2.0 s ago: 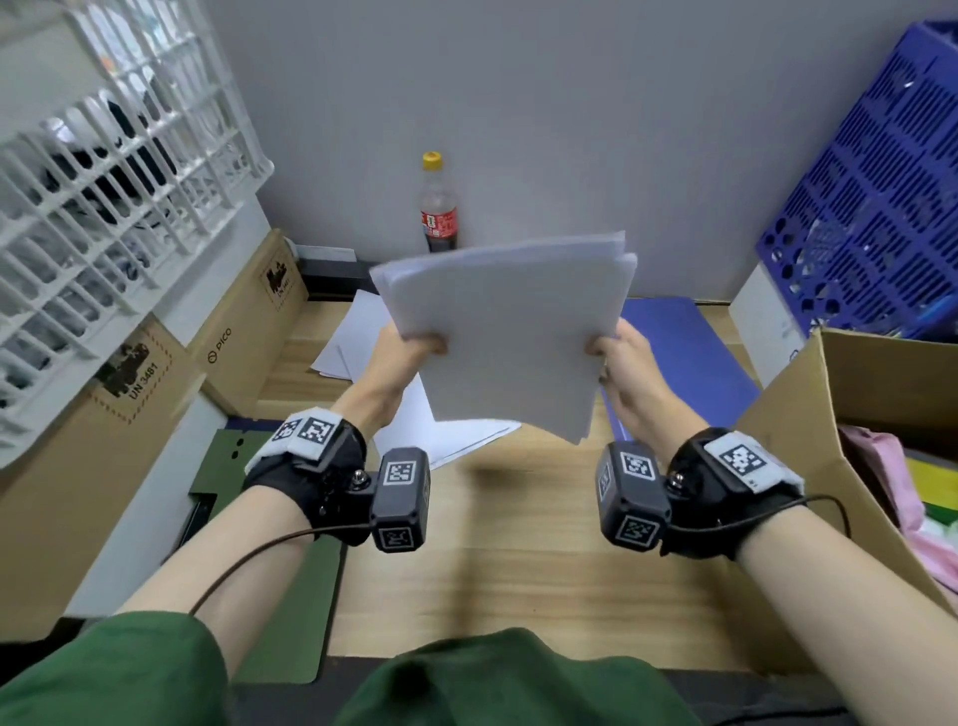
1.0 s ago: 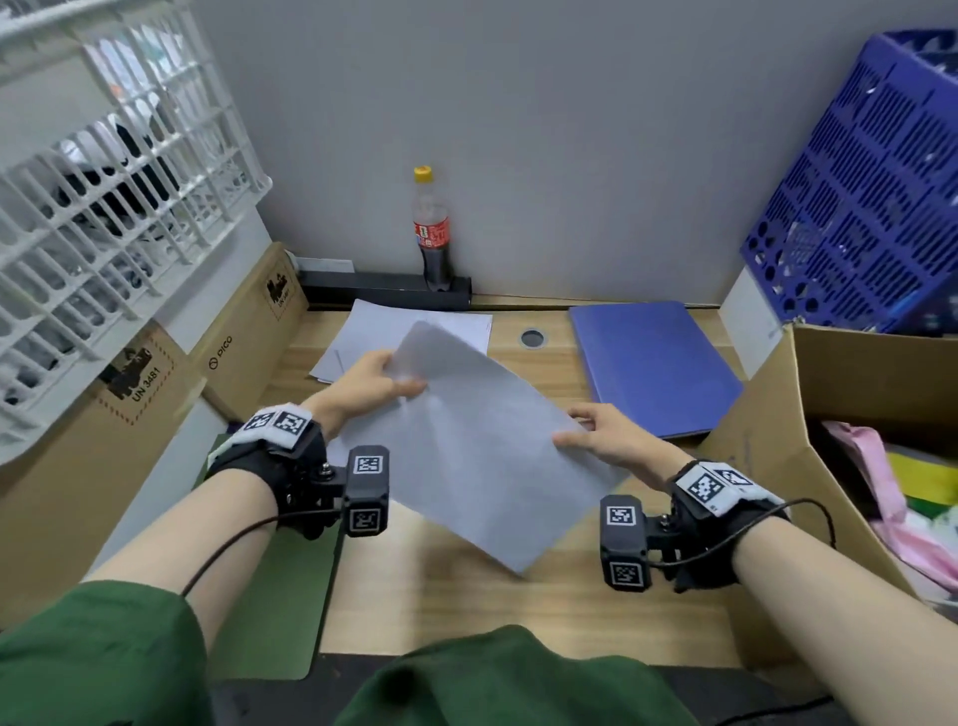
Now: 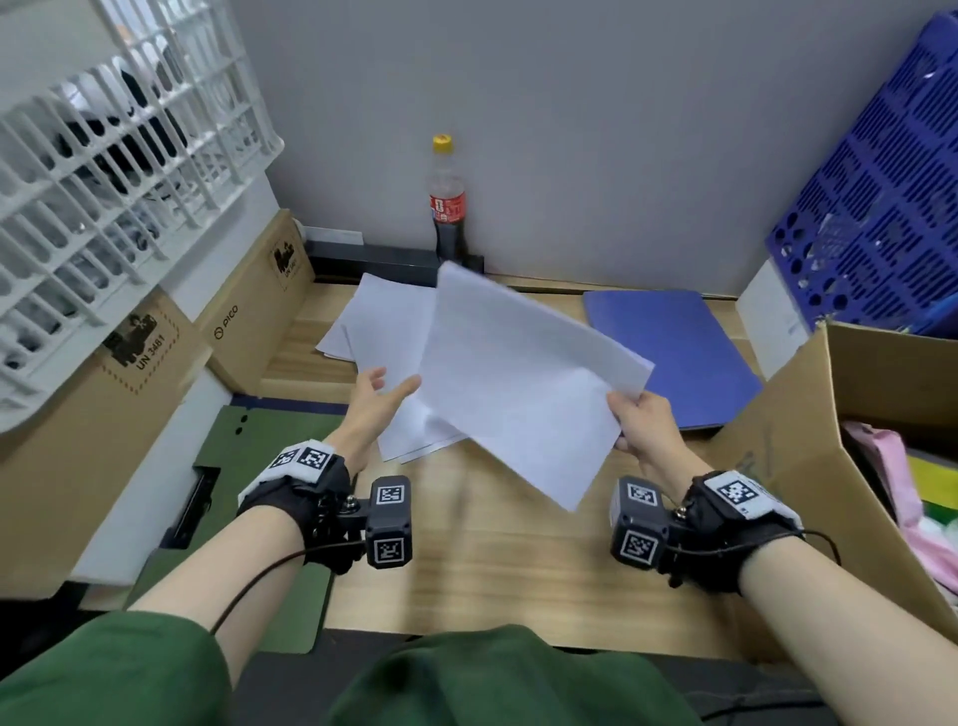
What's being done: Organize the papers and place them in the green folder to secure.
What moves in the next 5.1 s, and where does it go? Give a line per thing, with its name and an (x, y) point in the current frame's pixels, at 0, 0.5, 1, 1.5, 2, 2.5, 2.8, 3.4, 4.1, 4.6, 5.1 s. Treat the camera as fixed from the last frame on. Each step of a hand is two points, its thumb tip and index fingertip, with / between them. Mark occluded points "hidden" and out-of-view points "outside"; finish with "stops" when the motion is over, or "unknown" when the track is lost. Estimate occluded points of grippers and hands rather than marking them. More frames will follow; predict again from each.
stack of white papers: (527, 383) (466, 347) (487, 391) (444, 427) (356, 477) (321, 484) (344, 448) (511, 384) (547, 454) (524, 451) (527, 455)
green folder: (239, 501) (239, 501) (239, 501) (239, 501) (239, 501) (239, 488) (276, 559) (430, 475) (455, 455) (437, 451) (444, 435)
left hand: (419, 376)/(386, 368) (422, 365)/(420, 348) (412, 413)/(435, 378) (374, 417)/(389, 396) (221, 492)/(228, 468) (215, 508)/(205, 492) (218, 506)/(205, 509) (385, 401)/(398, 377) (443, 441)/(451, 436) (433, 442)/(425, 431) (445, 425)/(425, 420)
right hand: (609, 397)/(599, 401) (569, 414)/(563, 399) (550, 413)/(537, 404) (505, 413)/(489, 419) (410, 482)/(397, 482) (374, 506)/(373, 509) (385, 479)/(385, 482) (550, 430)/(545, 414) (594, 475)/(582, 467) (565, 470)/(555, 460) (566, 483)/(563, 475)

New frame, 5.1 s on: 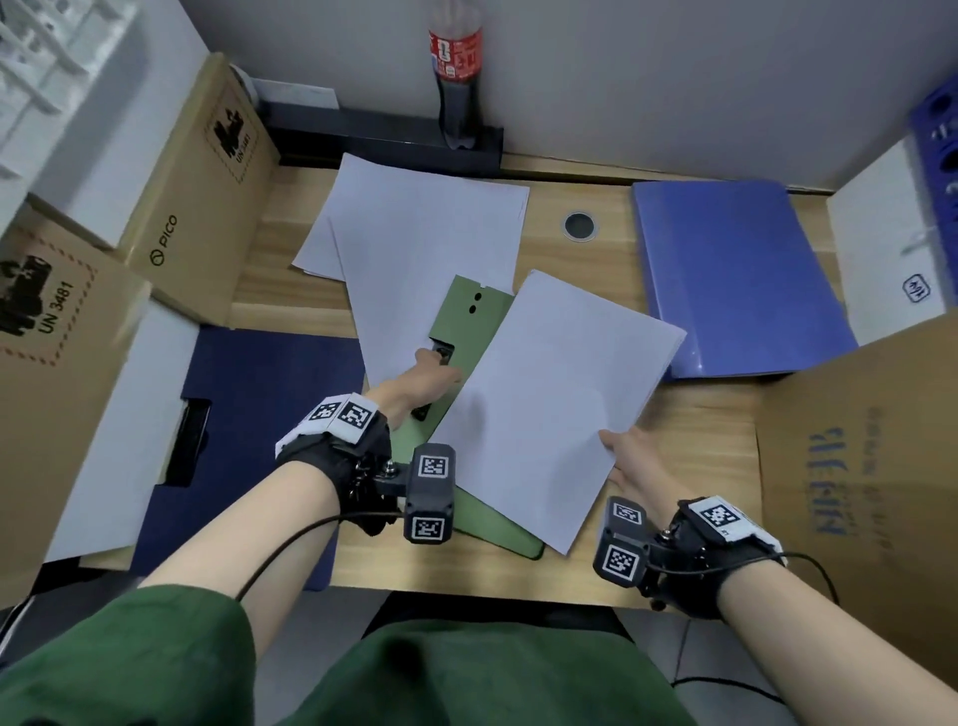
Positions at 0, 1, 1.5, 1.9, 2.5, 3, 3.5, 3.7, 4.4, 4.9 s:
stack of white papers: (554, 404) (458, 258) (480, 426) (519, 425) (563, 425) (576, 426) (567, 431) (561, 419) (556, 414) (554, 404)
green folder: (457, 382) (471, 509) (363, 409) (408, 413) (469, 416) stops
left hand: (459, 374)/(433, 360) (356, 377)/(383, 393) (297, 395)/(303, 382) (351, 390)/(360, 368) (411, 399)/(419, 395) (494, 402)/(469, 375) (492, 400)/(476, 376) (492, 397)/(479, 373) (498, 396)/(473, 371) (378, 395)/(381, 382)
right hand: (599, 440)/(594, 427) (484, 332)/(463, 327) (543, 457)/(537, 463) (586, 449)/(581, 457) (628, 428)/(618, 424) (641, 432)/(626, 424) (630, 430)/(616, 428) (623, 421)/(610, 422) (631, 419)/(640, 407) (544, 431)/(531, 429)

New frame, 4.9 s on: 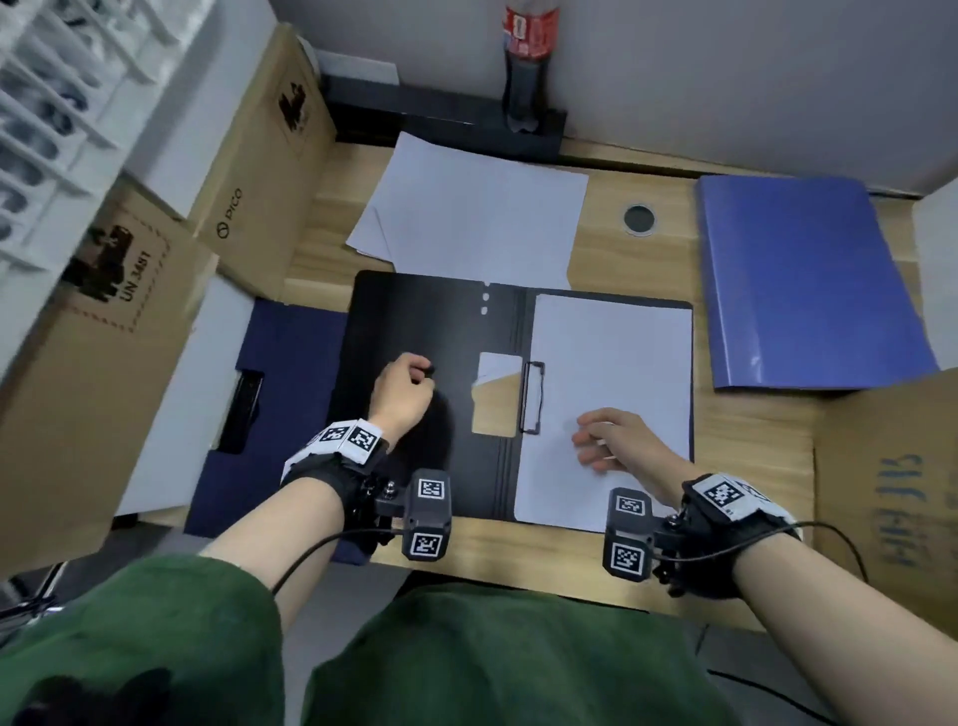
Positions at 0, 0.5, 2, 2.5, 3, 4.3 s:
stack of white papers: (606, 407) (606, 407) (530, 381) (501, 307) (641, 203) (735, 265)
green folder: (512, 401) (493, 397) (600, 414) (577, 350) (751, 240) (830, 269)
left hand: (426, 380)/(429, 367) (328, 402)/(319, 386) (508, 427)/(502, 405) (480, 363)/(487, 339) (630, 279)/(634, 250) (728, 310)/(731, 284)
right hand: (593, 430)/(578, 426) (524, 421)/(528, 405) (678, 499)/(668, 475) (655, 440)/(665, 423) (718, 360)/(697, 338) (758, 383)/(755, 387)

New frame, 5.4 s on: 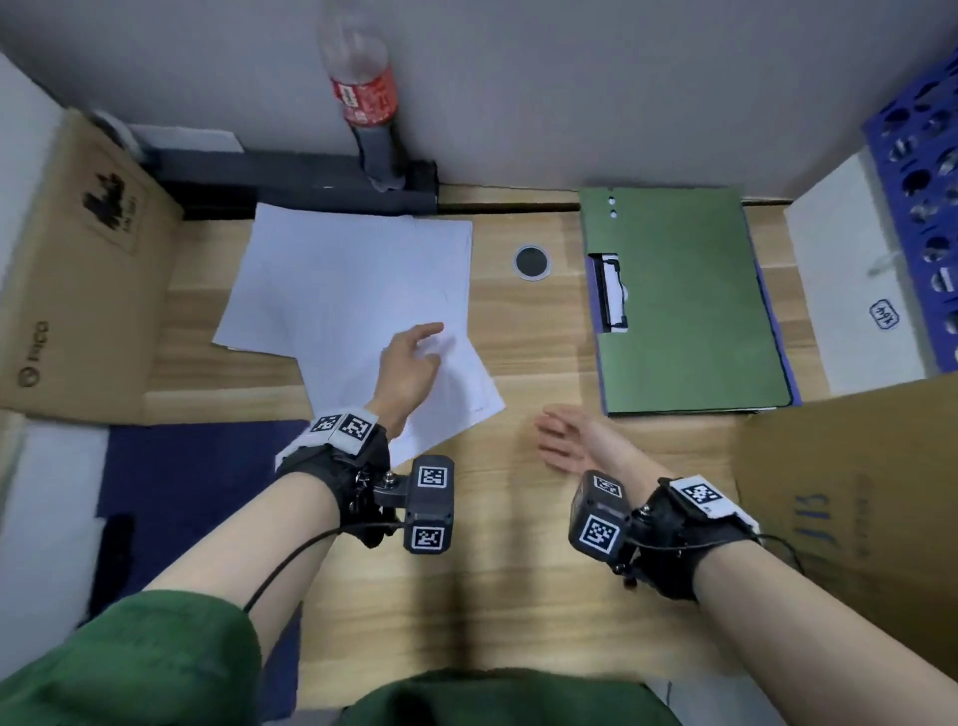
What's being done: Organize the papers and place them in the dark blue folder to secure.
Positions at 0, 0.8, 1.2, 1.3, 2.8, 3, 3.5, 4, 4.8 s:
loose white paper sheets: (364, 314) (385, 334) (391, 321) (397, 321) (423, 406) (427, 411) (430, 417) (447, 434) (471, 468)
left hand: (439, 352)/(451, 325) (361, 425)/(362, 395) (376, 385)/(369, 335) (381, 388)/(382, 339) (345, 434)/(338, 392) (339, 425)/(325, 383) (337, 415)/(320, 377) (348, 378)/(328, 347) (392, 402)/(366, 377)
right hand: (554, 409)/(547, 411) (494, 438)/(503, 420) (559, 434)/(558, 417) (562, 428)/(560, 414) (451, 319)/(451, 288) (465, 319)/(475, 310) (456, 323)/(453, 285) (519, 363)/(511, 364) (534, 415)/(526, 398)

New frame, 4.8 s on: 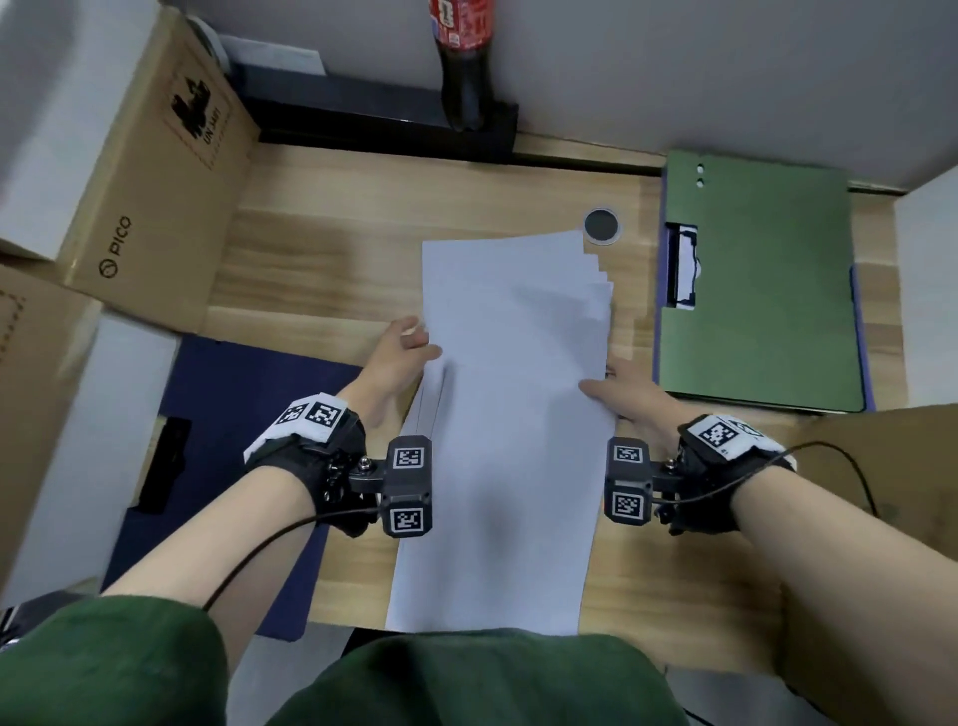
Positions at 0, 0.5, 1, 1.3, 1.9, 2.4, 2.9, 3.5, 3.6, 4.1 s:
loose white paper sheets: (506, 427) (521, 469) (498, 397) (527, 254) (521, 354) (521, 389) (511, 413) (513, 532) (516, 513) (603, 344)
left hand: (438, 348)/(414, 321) (454, 417)/(446, 383) (427, 392)/(430, 369) (427, 307)/(413, 274) (442, 367)/(438, 316) (409, 396)/(424, 359) (405, 421)/(431, 386) (443, 436)/(466, 411) (430, 432)/(452, 396) (414, 341)/(430, 291)
right hand: (579, 382)/(572, 364) (586, 463)/(577, 444) (570, 415)/(572, 408) (634, 333)/(643, 303) (646, 364)/(636, 332) (623, 450)/(617, 384) (629, 423)/(611, 422) (596, 471)/(596, 480) (626, 503)/(641, 502) (779, 400)/(779, 356)

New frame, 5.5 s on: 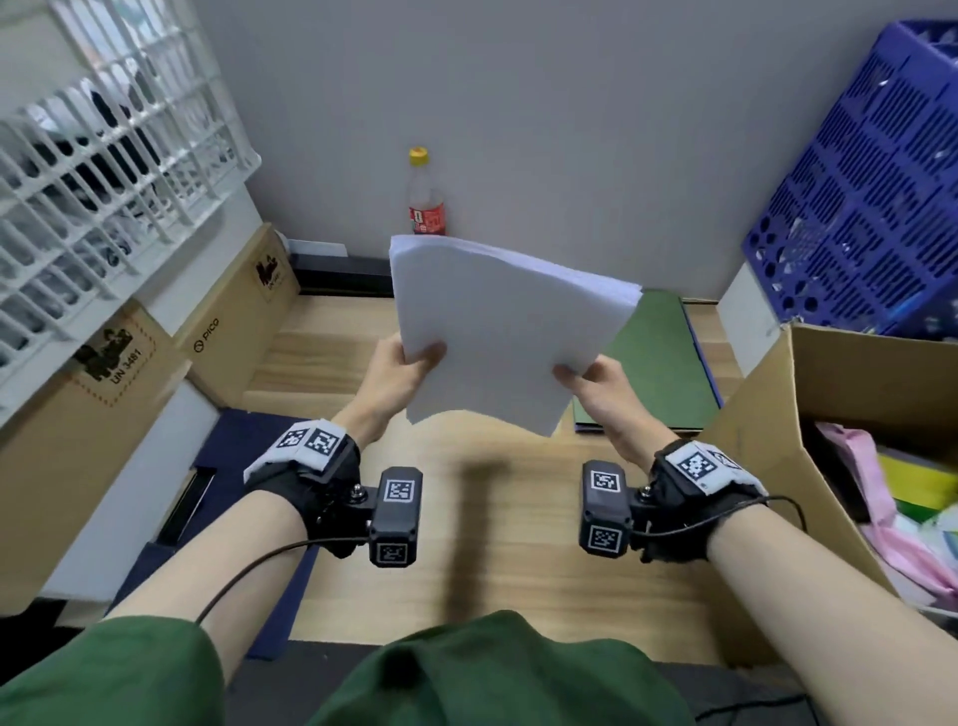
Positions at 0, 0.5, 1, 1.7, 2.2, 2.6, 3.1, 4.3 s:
loose white paper sheets: (501, 332) (474, 417) (377, 487) (474, 482) (561, 436) (429, 361) (408, 423) (506, 485)
dark blue folder: (228, 516) (228, 516) (228, 516) (393, 461) (473, 449) (467, 496) (337, 453) (413, 473)
left hand: (444, 344)/(448, 344) (399, 388)/(416, 383) (261, 474)/(267, 455) (375, 462)/(385, 456) (463, 418)/(473, 431) (357, 386)/(382, 402) (279, 391)/(302, 401) (383, 454)/(366, 440)
right hand: (556, 370)/(548, 363) (523, 427)/(516, 417) (421, 464)/(418, 467) (523, 491)/(513, 489) (604, 439)/(600, 432) (465, 352)/(455, 341) (461, 423)/(455, 412) (558, 469)/(545, 468)

